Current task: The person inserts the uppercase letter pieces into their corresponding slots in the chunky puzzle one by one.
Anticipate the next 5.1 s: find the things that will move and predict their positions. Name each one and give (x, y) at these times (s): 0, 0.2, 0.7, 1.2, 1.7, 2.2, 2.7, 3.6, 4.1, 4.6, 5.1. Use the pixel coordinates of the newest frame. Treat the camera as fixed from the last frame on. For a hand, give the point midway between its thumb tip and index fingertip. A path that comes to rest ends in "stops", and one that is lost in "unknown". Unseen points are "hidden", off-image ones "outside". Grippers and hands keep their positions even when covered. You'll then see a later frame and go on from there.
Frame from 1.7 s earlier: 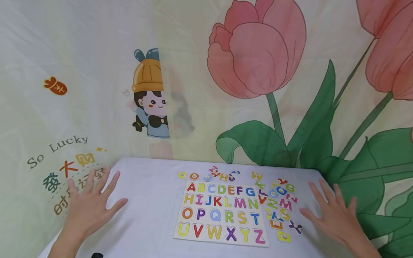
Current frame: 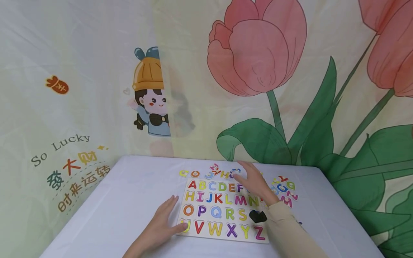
yellow letter U piece: (183, 173) (183, 173) (183, 173) (183, 173) (183, 173) (183, 173) (182, 173) (183, 175) (191, 194) (192, 213) (187, 221)
left hand: (181, 211) (184, 215) (185, 221) stops
right hand: (235, 168) (228, 165) (213, 161) (197, 161) (185, 166) (184, 170) (181, 171) (181, 175) (189, 194) (190, 212) (186, 220)

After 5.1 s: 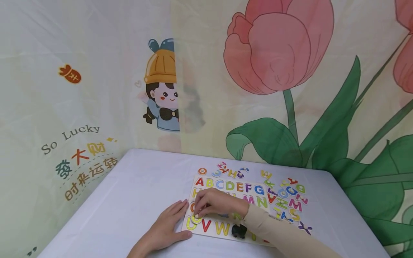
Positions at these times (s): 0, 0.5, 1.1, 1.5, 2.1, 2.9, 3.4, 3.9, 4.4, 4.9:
orange letter O piece: (203, 171) (203, 171) (203, 171) (203, 171) (203, 171) (202, 172) (202, 171) (203, 177) (201, 192) (200, 202)
right hand: (194, 218) (190, 221) (187, 224) (188, 222) (202, 179) (201, 171) (200, 171) (201, 176) (199, 191) (198, 201)

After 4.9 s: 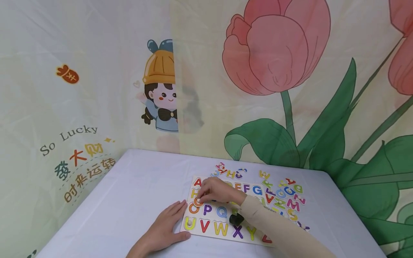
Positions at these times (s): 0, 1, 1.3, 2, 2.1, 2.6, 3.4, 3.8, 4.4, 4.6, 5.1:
light blue letter C piece: (215, 174) (215, 174) (215, 174) (215, 174) (215, 174) (215, 174) (215, 174) (215, 174) (221, 180) (220, 183) (218, 185)
right hand: (196, 202) (191, 207) (191, 208) (191, 208) (192, 208) (210, 181) (212, 175) (212, 175) (218, 181) stops

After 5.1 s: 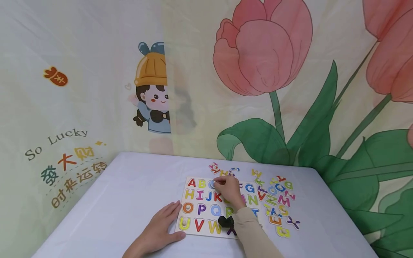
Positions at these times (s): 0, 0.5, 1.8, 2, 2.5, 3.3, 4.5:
right hand: (212, 183) (211, 183) (209, 183) (209, 183) (215, 178) (216, 171) (215, 177)

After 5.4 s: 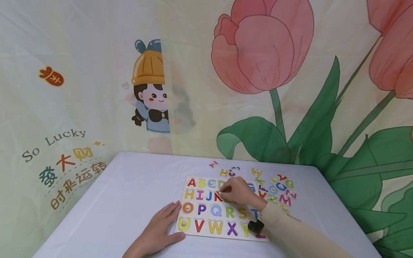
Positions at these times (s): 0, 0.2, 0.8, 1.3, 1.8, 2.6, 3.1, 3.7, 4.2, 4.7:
pink letter I piece: (213, 164) (213, 164) (213, 164) (213, 164) (213, 164) (213, 164) (213, 165) (212, 167) (209, 170) (202, 186)
right hand: (218, 195) (217, 196) (214, 196) (213, 197) (214, 197) (214, 165) (211, 165) (210, 165) (206, 169) (201, 185)

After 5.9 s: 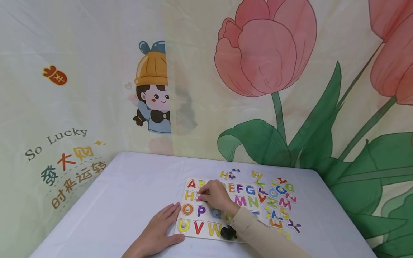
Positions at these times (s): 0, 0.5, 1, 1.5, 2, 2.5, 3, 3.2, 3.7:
yellow letter H piece: (224, 175) (224, 175) (224, 175) (224, 175) (224, 173) (224, 175) (226, 179) (227, 188) (235, 196)
right hand: (196, 197) (196, 197) (201, 194) (226, 174) (222, 175) (222, 176) (225, 180) (225, 188) (233, 196)

